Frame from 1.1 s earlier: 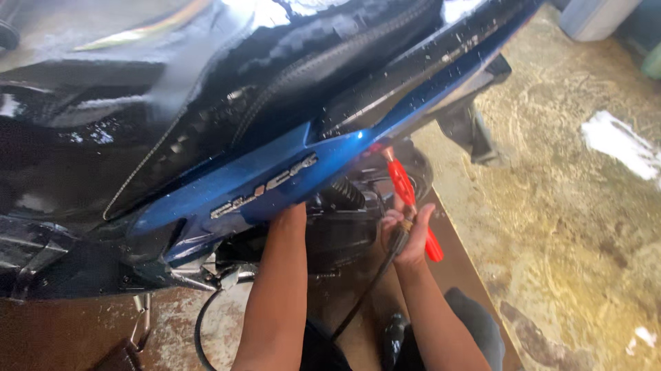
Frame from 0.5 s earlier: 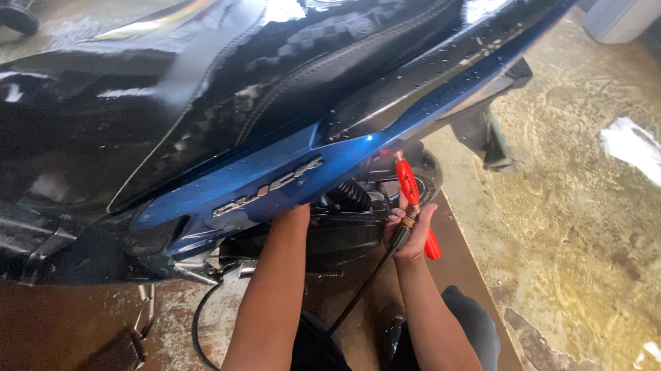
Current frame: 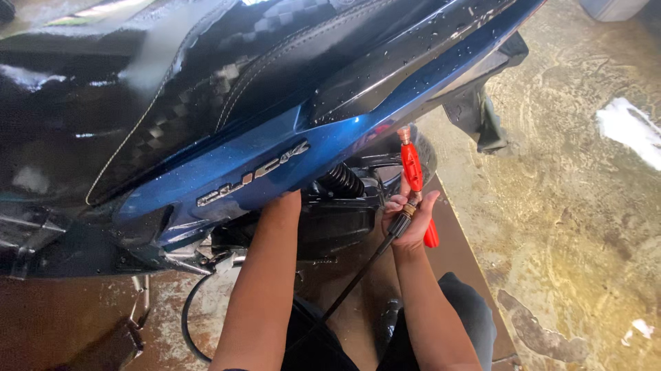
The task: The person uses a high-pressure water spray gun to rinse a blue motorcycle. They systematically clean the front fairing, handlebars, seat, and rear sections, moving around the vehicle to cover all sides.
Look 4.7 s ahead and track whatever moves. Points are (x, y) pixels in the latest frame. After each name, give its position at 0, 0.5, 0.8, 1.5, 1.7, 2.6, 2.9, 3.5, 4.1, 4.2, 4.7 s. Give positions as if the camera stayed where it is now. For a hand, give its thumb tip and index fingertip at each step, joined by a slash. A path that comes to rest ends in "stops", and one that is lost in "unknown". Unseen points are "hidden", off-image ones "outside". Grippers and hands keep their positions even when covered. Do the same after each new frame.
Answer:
red pressure-washer spray gun: (416, 194) (406, 197) (412, 198) (432, 215) (399, 227) (341, 188) (360, 185) (377, 214) (454, 215) (450, 214) (438, 211)
left hand: (287, 129)/(287, 120) (289, 134)/(290, 125) (292, 137)/(294, 128) (293, 137)/(297, 128) (295, 138)/(299, 128) (294, 140)/(299, 130) (294, 140)/(299, 130) (293, 140)/(299, 130) (297, 142)/(303, 132) (298, 146)/(304, 136) (380, 205)/(375, 189)
right hand: (440, 192)/(413, 171) (429, 193)/(400, 178) (435, 195)/(408, 177) (441, 203)/(423, 178) (381, 214)/(386, 190) (340, 188)/(360, 153) (356, 187)/(378, 152) (364, 207)/(408, 174) (465, 200)/(441, 188) (470, 203)/(436, 185) (463, 202)/(421, 184)

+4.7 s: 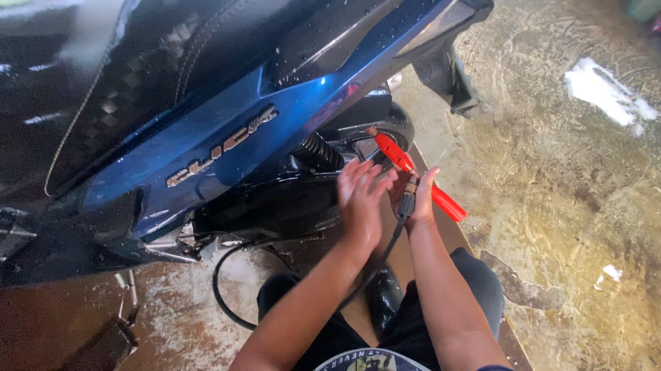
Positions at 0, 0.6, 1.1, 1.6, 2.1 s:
red pressure-washer spray gun: (417, 177) (405, 169) (411, 178) (413, 173) (428, 177)
left hand: (360, 175)/(354, 160) (335, 122)/(346, 123) (340, 126)/(351, 126) (327, 149)/(343, 144) (334, 144)/(347, 134)
right hand: (440, 165)/(399, 153) (423, 160)/(392, 155) (428, 170)/(399, 163) (427, 163)/(398, 158) (443, 167)/(412, 166)

